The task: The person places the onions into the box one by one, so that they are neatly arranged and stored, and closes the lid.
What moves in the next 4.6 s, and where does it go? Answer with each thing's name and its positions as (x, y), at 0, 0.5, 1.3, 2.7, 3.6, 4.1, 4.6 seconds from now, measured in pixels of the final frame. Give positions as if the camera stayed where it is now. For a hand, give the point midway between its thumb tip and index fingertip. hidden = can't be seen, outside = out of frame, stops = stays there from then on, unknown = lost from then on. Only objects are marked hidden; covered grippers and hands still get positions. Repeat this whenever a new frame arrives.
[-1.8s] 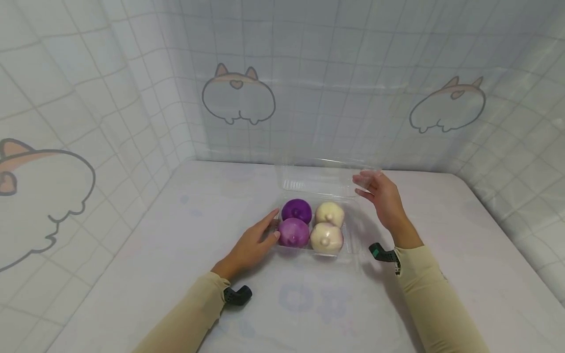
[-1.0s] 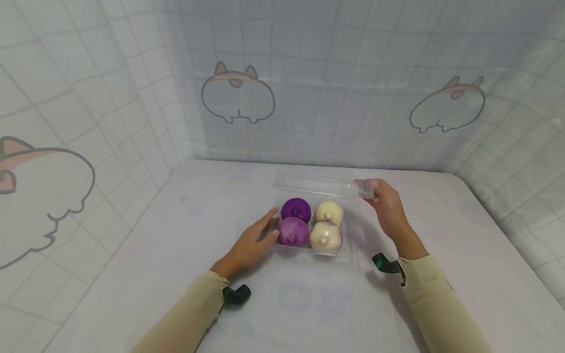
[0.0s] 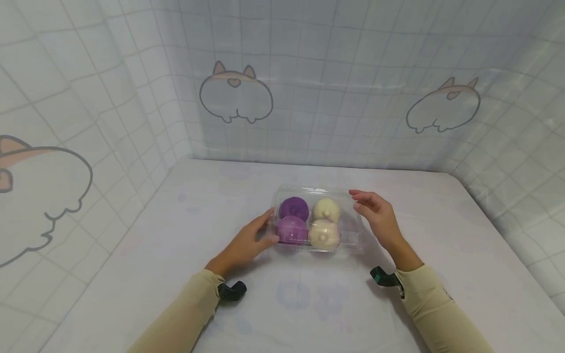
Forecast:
right hand: (348, 202) (347, 204) (347, 207) (356, 218) (356, 226) stops

